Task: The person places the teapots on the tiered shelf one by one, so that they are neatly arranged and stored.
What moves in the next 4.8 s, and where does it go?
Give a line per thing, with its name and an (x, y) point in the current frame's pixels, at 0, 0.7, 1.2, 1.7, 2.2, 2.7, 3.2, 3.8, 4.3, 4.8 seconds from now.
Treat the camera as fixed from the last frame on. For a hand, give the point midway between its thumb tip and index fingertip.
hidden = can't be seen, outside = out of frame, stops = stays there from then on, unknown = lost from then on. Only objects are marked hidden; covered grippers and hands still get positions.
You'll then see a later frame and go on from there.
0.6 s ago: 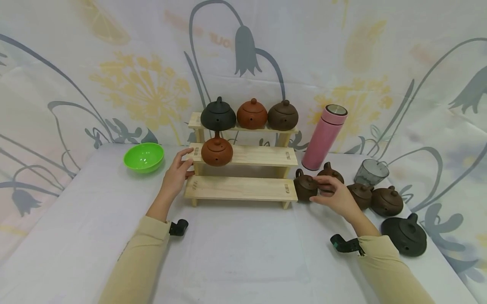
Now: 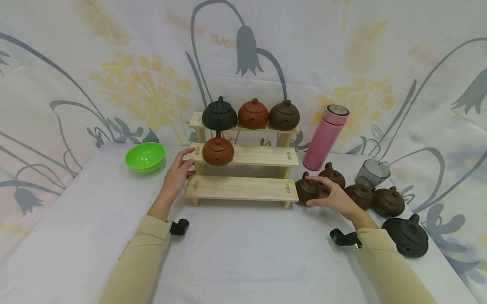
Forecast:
dark brown clay teapot: (308, 190) (314, 191) (315, 178) (299, 169) (283, 164) (268, 158) (254, 154) (249, 151) stops
right hand: (307, 189) (318, 187) (318, 175) (303, 166) (286, 160) (271, 153) (255, 150) (253, 149) (269, 151) (289, 155)

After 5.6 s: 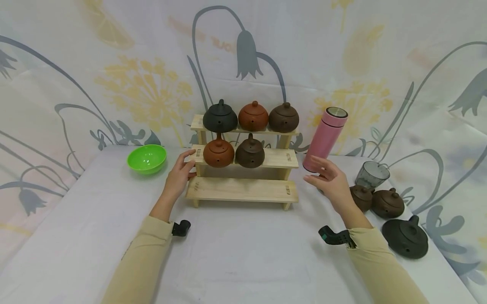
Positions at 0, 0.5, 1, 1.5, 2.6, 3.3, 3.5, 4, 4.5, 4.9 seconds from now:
dark brown clay teapot: (331, 181) (331, 181) (330, 182) (313, 184) (315, 172) (296, 164) (288, 161) (281, 156) stops
right hand: (308, 165) (325, 165) (325, 168) (313, 181) (318, 166) (298, 159) (290, 157) (284, 154) (290, 154) (309, 160)

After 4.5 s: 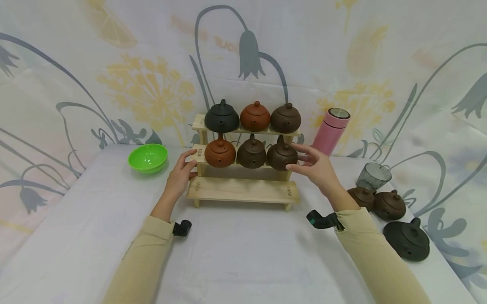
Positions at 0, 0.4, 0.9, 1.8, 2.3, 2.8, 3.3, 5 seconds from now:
dark brown clay teapot: (361, 199) (361, 199) (361, 199) (361, 199) (360, 202) (357, 201) (354, 200) (290, 199)
right hand: (291, 155) (310, 161) (330, 168) (356, 186) (359, 190) (354, 192) (352, 191) (290, 195)

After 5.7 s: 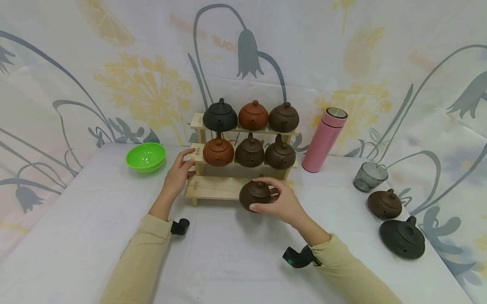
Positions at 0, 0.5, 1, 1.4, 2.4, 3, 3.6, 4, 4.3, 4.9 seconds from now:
dark brown clay teapot: (255, 196) (238, 192) (223, 189) (217, 187) stops
right hand: (254, 192) (236, 188) (220, 185) (215, 183) (226, 184) (253, 183) (284, 181) (302, 179) (314, 180) (338, 184)

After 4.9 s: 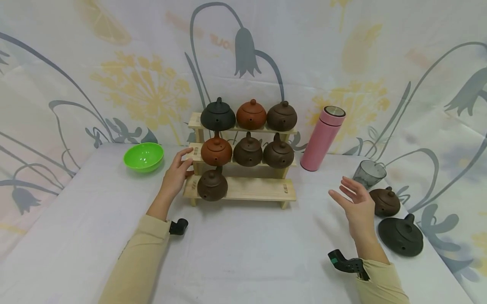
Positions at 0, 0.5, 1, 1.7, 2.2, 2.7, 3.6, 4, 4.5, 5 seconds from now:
brown clay teapot: (384, 202) (384, 202) (384, 202) (384, 202) (377, 202) (369, 203) (334, 200) (320, 197) (299, 196) (278, 195)
right hand: (336, 183) (357, 187) (381, 190) (389, 180) (375, 191) (365, 197) (332, 198) (319, 197) (298, 197) (276, 197)

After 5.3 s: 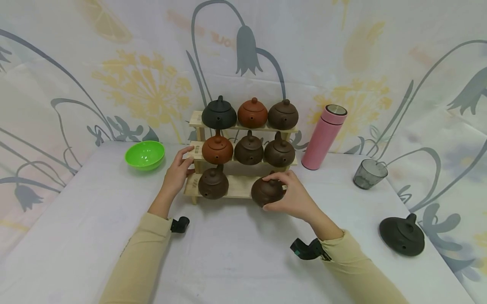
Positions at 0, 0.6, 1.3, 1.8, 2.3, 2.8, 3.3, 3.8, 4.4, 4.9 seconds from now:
brown clay teapot: (268, 193) (252, 187) (246, 185) stops
right hand: (265, 194) (248, 188) (245, 184) (259, 184) (285, 183) (311, 181) (334, 180) (357, 188) (379, 196) (398, 206)

